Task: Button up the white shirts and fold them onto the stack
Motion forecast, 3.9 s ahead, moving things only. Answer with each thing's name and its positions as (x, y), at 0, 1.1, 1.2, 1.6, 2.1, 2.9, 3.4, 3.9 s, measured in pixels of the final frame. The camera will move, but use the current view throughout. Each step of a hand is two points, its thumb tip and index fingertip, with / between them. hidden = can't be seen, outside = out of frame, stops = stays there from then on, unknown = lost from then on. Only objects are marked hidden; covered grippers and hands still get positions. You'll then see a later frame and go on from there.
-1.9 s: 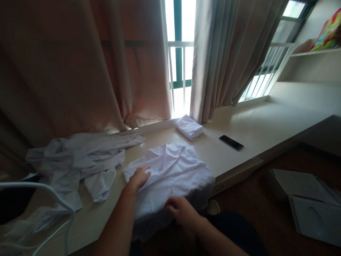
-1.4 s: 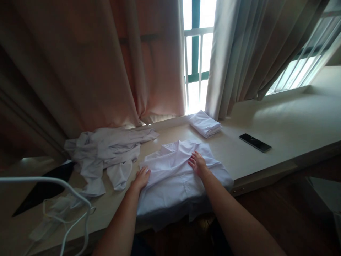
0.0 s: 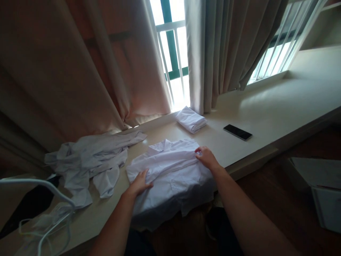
left hand: (151, 182)/(147, 168) (133, 175)/(126, 176) (133, 176)/(129, 177) (124, 174)/(123, 174) (145, 181)/(139, 172) (143, 174)/(136, 167) (151, 189)/(149, 177) (129, 238)/(127, 235)
right hand: (198, 155)/(196, 152) (191, 158)/(190, 152) (189, 161)/(188, 154) (187, 164)/(186, 156) (186, 166)/(186, 159) (186, 166)/(185, 157) (192, 175)/(190, 164) (217, 202)/(221, 189)

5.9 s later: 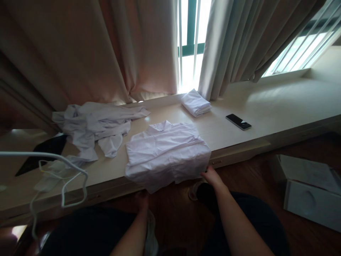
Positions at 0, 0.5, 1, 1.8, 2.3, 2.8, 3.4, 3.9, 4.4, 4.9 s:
white collared shirt: (167, 155) (169, 158) (163, 179) (164, 204) (167, 206) (169, 208) (169, 212) (160, 194) (162, 145) (168, 150)
left hand: (151, 190)/(149, 191) (150, 198)/(149, 193) (132, 212)/(143, 210) outside unknown

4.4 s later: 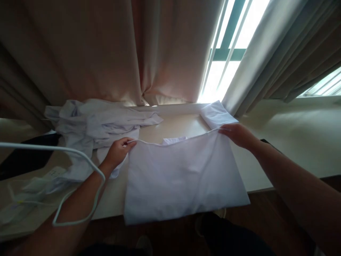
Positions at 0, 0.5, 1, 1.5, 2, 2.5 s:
left hand: (137, 143)/(137, 144) (142, 140)/(140, 144) (167, 171)/(168, 159) (148, 183)/(147, 169) (171, 193)/(169, 176) (151, 176)/(147, 165)
right hand: (219, 131)/(221, 133) (204, 131)/(209, 133) (185, 168)/(186, 154) (212, 176)/(215, 164) (185, 192)/(186, 176) (221, 174)/(225, 164)

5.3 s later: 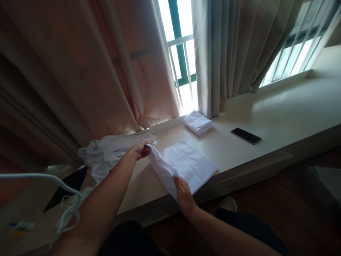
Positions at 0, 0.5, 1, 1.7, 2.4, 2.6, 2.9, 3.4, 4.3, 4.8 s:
white collared shirt: (180, 166) (190, 166) (198, 164) (191, 166) (167, 179) stops
left hand: (151, 143)/(148, 146) (186, 136)/(185, 138) (199, 135)/(197, 139) (190, 165)/(191, 159) (180, 174)/(176, 171) (185, 176)/(178, 170) (181, 173)/(179, 171) (186, 173)/(184, 171) (181, 202)/(180, 184) (176, 188)/(175, 174)
right hand: (176, 176)/(168, 177) (206, 161)/(201, 160) (212, 162)/(210, 162) (189, 177)/(185, 182) (188, 173)/(184, 171) (187, 185)/(183, 171) (186, 189)/(184, 171) (186, 183)/(184, 170) (187, 166)/(185, 157) (178, 171)/(176, 163)

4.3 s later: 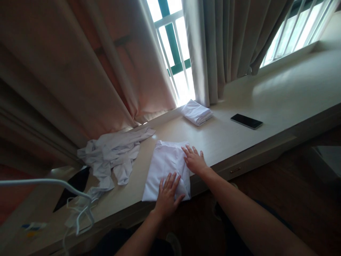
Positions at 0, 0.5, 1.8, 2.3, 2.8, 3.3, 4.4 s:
white collared shirt: (168, 171) (168, 171) (168, 171) (170, 168) (165, 174) (163, 182) (158, 171)
left hand: (182, 193)/(180, 176) (176, 180)/(174, 166) (165, 147)/(163, 142) (168, 146)/(165, 141) (153, 163)/(157, 156) (144, 204)/(152, 183) (141, 181)/(143, 180)
right hand: (186, 158)/(184, 148) (178, 163)/(175, 155) (176, 167)/(176, 155) (186, 162)/(174, 156) (190, 181)/(174, 168) (182, 178)/(171, 173) (175, 176)/(167, 173)

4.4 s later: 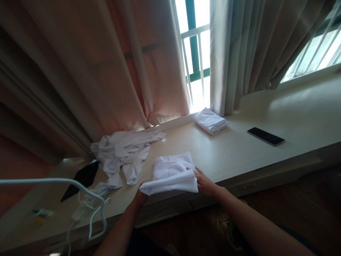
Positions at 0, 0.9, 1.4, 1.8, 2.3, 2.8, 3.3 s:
white collared shirt: (172, 176) (170, 163) (171, 165) (172, 162) (171, 165) stops
left hand: (155, 184)/(156, 184) (155, 156)/(155, 161) (158, 157)/(156, 162) (162, 155)/(162, 152) (170, 160)/(168, 155) stops
right hand: (191, 185)/(183, 180) (182, 151)/(183, 157) (185, 154)/(188, 151) (183, 155)/(183, 147) (175, 164)/(177, 155) stops

